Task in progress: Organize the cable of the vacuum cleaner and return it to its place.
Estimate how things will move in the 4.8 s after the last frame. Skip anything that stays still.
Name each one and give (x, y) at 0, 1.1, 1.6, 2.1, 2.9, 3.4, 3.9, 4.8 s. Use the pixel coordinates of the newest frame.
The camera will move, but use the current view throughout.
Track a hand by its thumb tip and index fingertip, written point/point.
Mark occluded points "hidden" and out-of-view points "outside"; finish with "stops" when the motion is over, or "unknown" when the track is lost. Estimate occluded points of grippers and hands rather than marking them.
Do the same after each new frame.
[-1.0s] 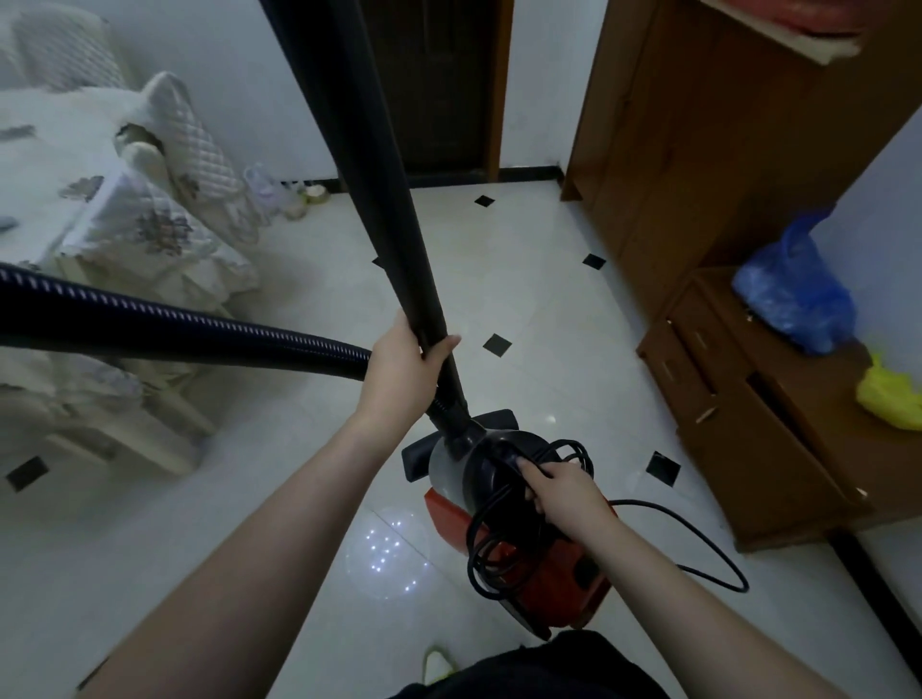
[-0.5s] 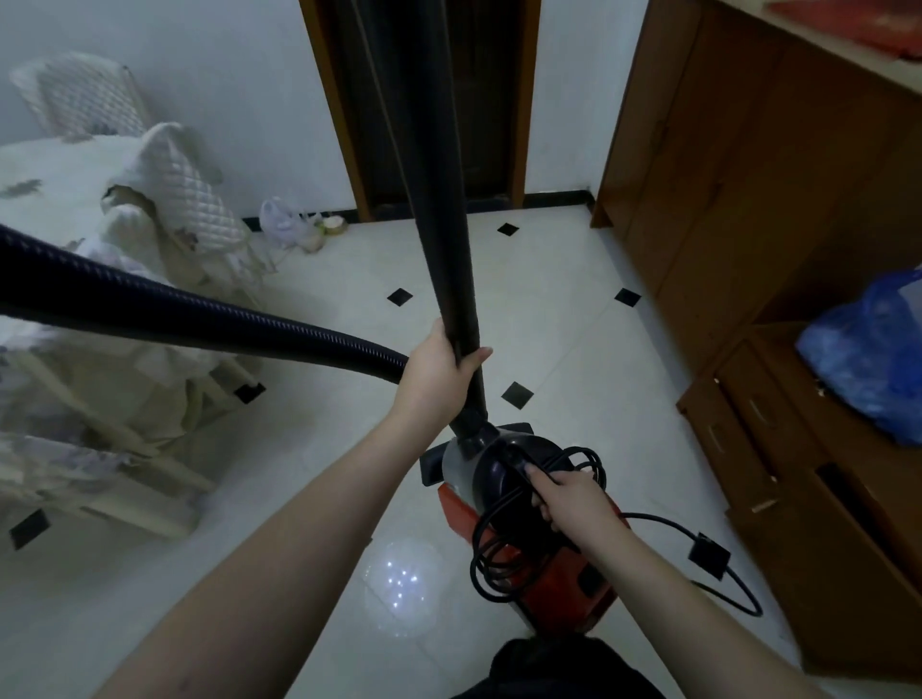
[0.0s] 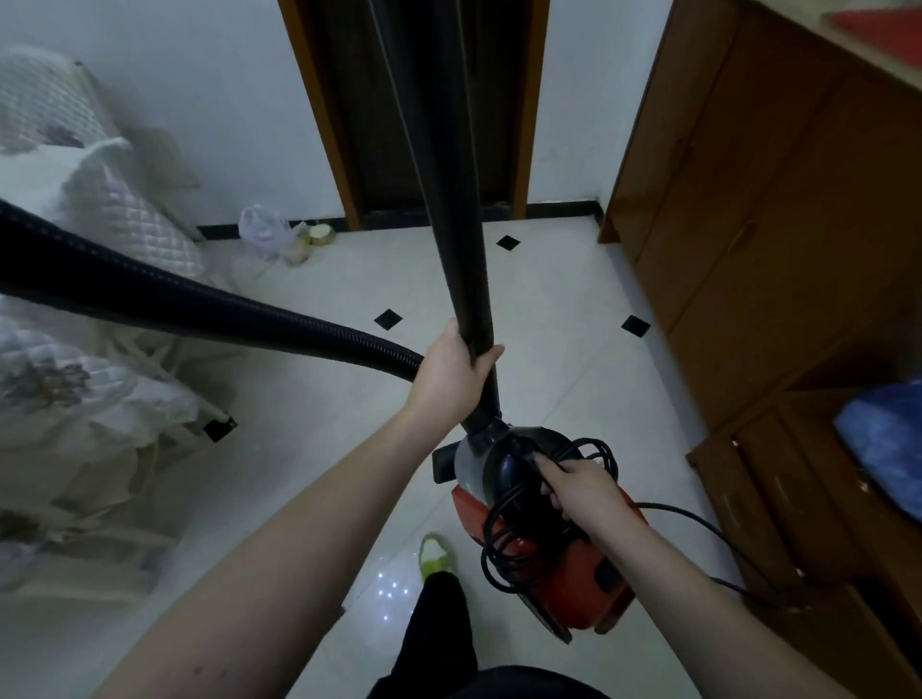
red and black vacuum cleaner with hose, wand and coiled cable: (534, 519) (557, 171) (533, 121) (552, 84) (590, 72) (585, 88) (585, 148) (578, 194)
left hand: (498, 341)/(475, 338) (545, 76)/(531, 76) (525, 42)/(517, 42) (565, 11)/(558, 15) (597, 25)/(592, 29) (598, 50)/(594, 54) (599, 109)/(595, 112) (602, 152)/(599, 153)
right hand: (534, 452)/(542, 494) (560, 160)/(564, 178) (541, 117)/(543, 131) (565, 82)/(562, 94) (592, 80)/(590, 83) (587, 102)/(583, 103) (583, 165)/(577, 170) (581, 204)/(578, 211)

